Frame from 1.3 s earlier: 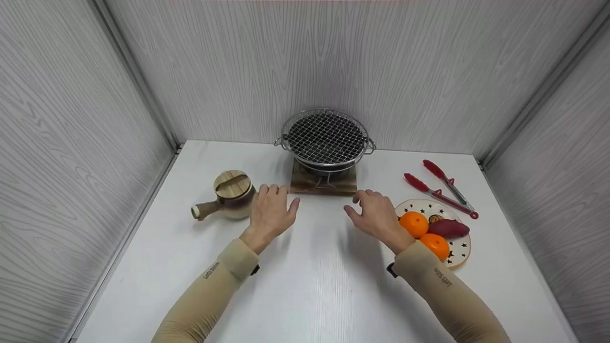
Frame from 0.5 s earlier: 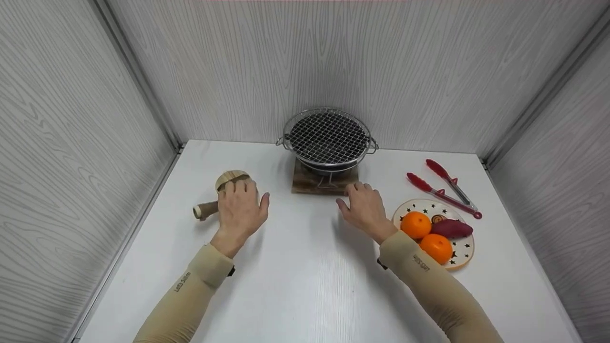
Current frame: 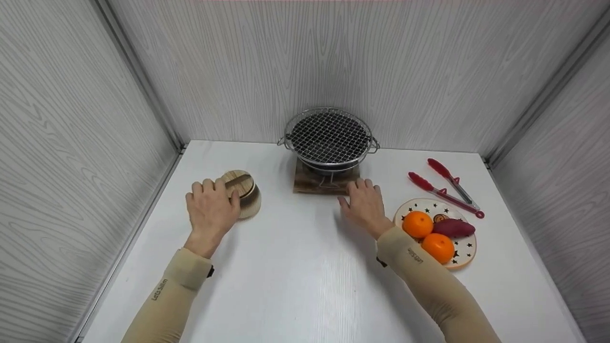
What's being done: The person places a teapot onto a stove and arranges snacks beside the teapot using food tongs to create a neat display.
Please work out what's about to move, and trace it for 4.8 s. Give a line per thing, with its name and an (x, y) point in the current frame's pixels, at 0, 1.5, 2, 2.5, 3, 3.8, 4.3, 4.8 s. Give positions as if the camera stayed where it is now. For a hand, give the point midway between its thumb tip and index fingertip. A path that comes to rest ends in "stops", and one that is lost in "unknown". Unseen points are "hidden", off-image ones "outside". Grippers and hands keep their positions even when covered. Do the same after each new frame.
ceramic teapot with wooden lid: (241, 195) (241, 195) (240, 192) (240, 191) (241, 191) (243, 190) (246, 176) (251, 155)
left hand: (225, 187) (213, 203) (216, 203) (213, 202) (213, 203) (216, 200) (218, 189) (219, 170)

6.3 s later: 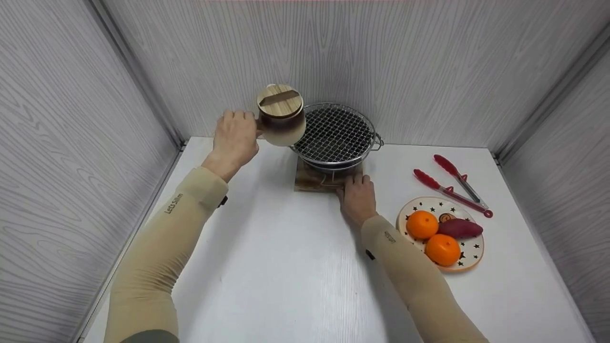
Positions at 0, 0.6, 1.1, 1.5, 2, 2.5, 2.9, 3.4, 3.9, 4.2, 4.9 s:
ceramic teapot with wooden lid: (281, 115) (294, 111) (304, 110) (308, 107) stops
left hand: (250, 125) (265, 118) (278, 116) (282, 114) (285, 115) (284, 113) (286, 112) (285, 109) (278, 108) (273, 111) (263, 118)

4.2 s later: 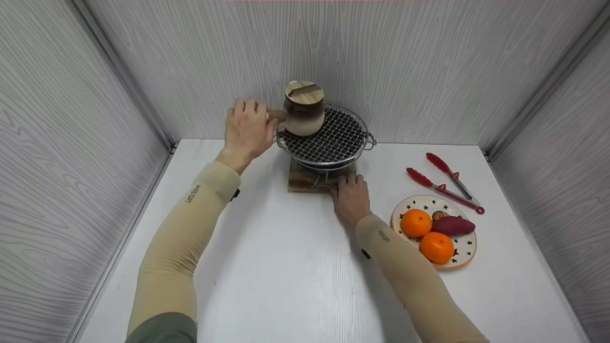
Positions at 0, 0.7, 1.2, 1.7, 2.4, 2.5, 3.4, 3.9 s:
left hand: (265, 112) (255, 120) (256, 137) (267, 149) (279, 164) (281, 166) (296, 178) (303, 182)
right hand: (333, 180) (333, 179) (334, 180) (333, 184) (340, 185) (342, 185) (374, 170) (394, 167)

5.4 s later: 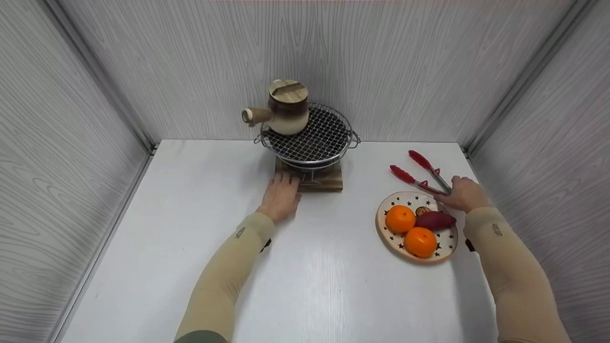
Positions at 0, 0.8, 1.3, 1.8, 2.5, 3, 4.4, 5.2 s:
red food tongs: (428, 178) (428, 178) (428, 177) (426, 171) (442, 165) (448, 171) (445, 210) (438, 211)
right hand: (440, 188) (435, 190) (427, 185) (429, 177) (438, 170) (444, 173) (443, 208) (435, 209)

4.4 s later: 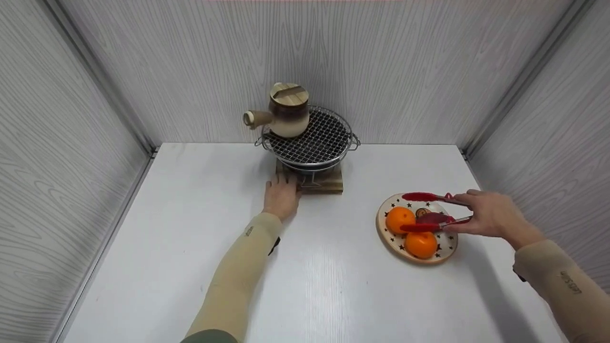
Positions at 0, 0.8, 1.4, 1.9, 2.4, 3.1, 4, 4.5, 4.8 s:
red food tongs: (445, 212) (438, 213) (434, 210) (432, 208) (432, 211) (432, 208) (425, 191) (415, 179) (408, 174)
orange: (400, 220) (400, 220) (400, 217) (396, 212) (397, 213) (395, 207) (384, 188) (375, 176) (366, 171)
right hand: (443, 210) (435, 210) (433, 208) (430, 207) (430, 211) (429, 208) (424, 192) (415, 179) (407, 173)

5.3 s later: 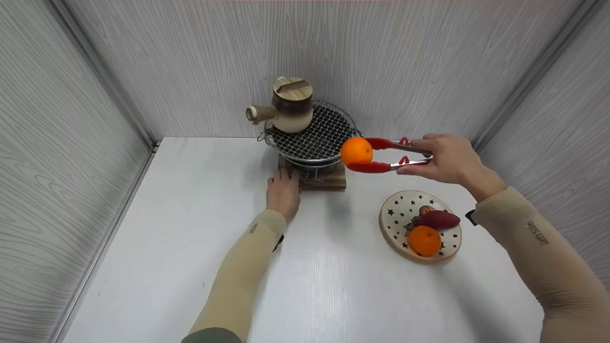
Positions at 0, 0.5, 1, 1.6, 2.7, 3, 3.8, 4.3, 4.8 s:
red food tongs: (399, 155) (372, 150) (356, 142) (343, 138) (329, 142) (330, 142) (333, 141) (344, 140) (361, 137)
orange: (356, 152) (332, 147) (318, 140) (308, 137) (298, 139) stops
right hand: (398, 155) (372, 150) (357, 147) (342, 142) (335, 146) (335, 146) (334, 141) (342, 139) (362, 144)

